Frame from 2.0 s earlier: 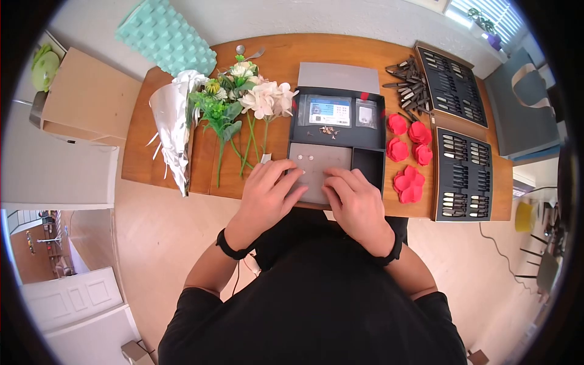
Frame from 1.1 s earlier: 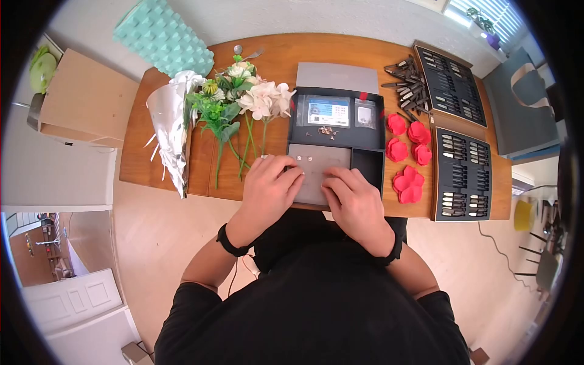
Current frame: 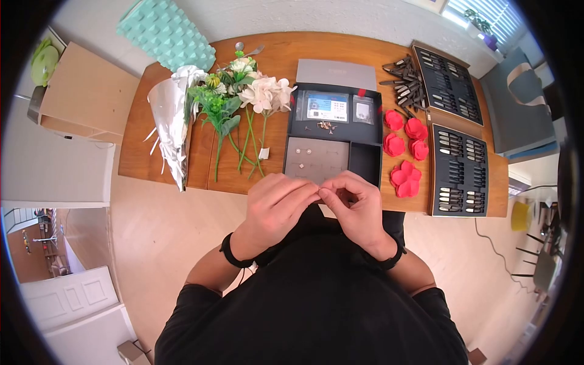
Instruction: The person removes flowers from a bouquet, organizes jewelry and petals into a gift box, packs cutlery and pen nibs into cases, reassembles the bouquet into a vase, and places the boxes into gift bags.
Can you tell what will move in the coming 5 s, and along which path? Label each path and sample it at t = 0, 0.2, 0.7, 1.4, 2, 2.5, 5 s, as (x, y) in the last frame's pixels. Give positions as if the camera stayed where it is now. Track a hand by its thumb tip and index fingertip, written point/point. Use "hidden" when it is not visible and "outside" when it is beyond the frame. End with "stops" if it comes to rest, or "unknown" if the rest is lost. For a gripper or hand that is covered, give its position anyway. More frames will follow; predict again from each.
small clover-shaped stud earring: (319, 188) (320, 187) (307, 177) (290, 165) (290, 164) (291, 163) hidden
left hand: (318, 196)/(314, 186) (317, 193)/(314, 184) (314, 192)/(315, 183) (288, 169)/(288, 163) stops
right hand: (322, 192)/(322, 192) (321, 190)/(321, 189) (322, 189)/(324, 187) (329, 184)/(328, 177) stops

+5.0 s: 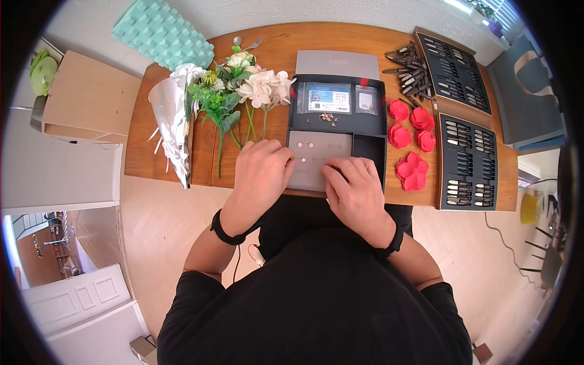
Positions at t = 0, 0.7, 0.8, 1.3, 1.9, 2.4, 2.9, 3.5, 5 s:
left hand: (291, 161)/(290, 158) (282, 163)/(282, 155) (282, 167)/(284, 157) (296, 173)/(300, 160) (292, 168)/(296, 157) (264, 146)/(265, 145) (267, 151)/(266, 148) (289, 159)/(288, 150) (333, 113)/(335, 109)
right hand: (334, 179)/(327, 169) (332, 180)/(329, 170) (333, 181)/(329, 169) (331, 182)/(326, 170) (336, 179)/(329, 169) (346, 116)/(345, 109) (338, 116)/(339, 112) (345, 170)/(338, 159) (349, 167)/(347, 157)

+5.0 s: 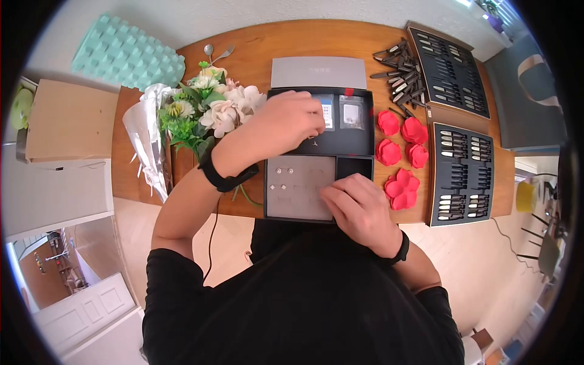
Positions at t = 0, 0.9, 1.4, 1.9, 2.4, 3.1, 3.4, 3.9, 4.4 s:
small gold stud earring: hidden hidden (311, 243) (318, 240) (330, 214) (329, 202) (329, 203) hidden hidden
small white stud earring: hidden hidden hidden hidden hidden hidden (309, 137) (301, 203) (314, 223)
left hand: (314, 134)/(316, 130) (302, 253)/(305, 249) (309, 245)/(308, 239) (316, 237)/(315, 235) (283, 144)/(287, 135) (303, 140)/(306, 135) (302, 143)/(302, 139) (293, 209)/(296, 200) (305, 225)/(309, 219)
right hand: (332, 197)/(329, 190) (309, 246)/(309, 243) (317, 240)/(315, 238) (319, 237)/(316, 231) (334, 217)/(333, 213) (335, 206)/(334, 202) (334, 207)/(335, 202) (324, 215)/(320, 209) (317, 228)/(313, 220)

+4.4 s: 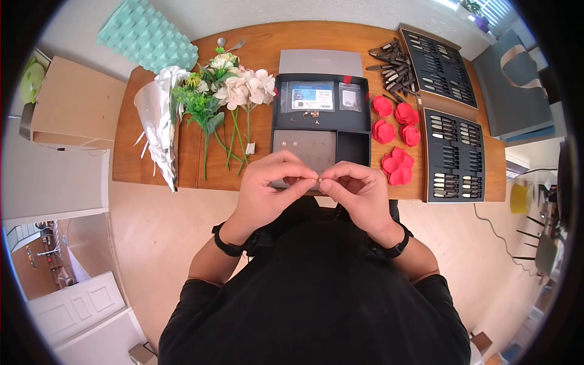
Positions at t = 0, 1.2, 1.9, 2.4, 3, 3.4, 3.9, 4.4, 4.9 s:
left hand: (311, 183)/(315, 175) (312, 187)/(316, 178) (312, 183)/(320, 172) (315, 188)/(316, 181) (312, 166)/(312, 161) stops
right hand: (323, 184)/(319, 177) (322, 187)/(317, 180) (323, 179)/(320, 178) (323, 182)/(319, 183) (341, 164)/(343, 159) (343, 163)/(345, 158) (342, 163)/(344, 160) (342, 163)/(344, 160) (342, 163)/(342, 155)

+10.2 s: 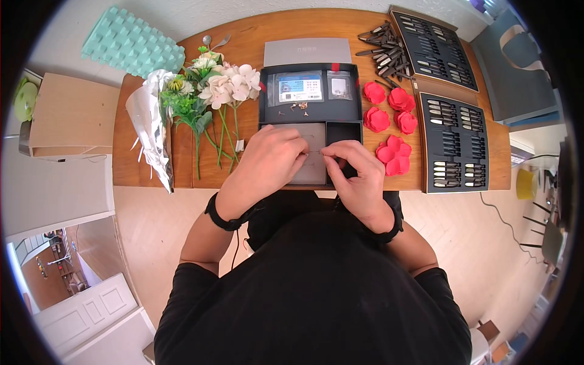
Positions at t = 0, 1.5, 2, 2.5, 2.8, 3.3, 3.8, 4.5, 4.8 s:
left hand: (304, 155)/(302, 151) (312, 161)/(315, 155) (317, 160)/(315, 154) (314, 162)/(317, 153) (313, 162)/(314, 154) (313, 165)/(312, 157) (311, 162)/(312, 157) (314, 166)/(321, 157) (315, 165)/(320, 155)

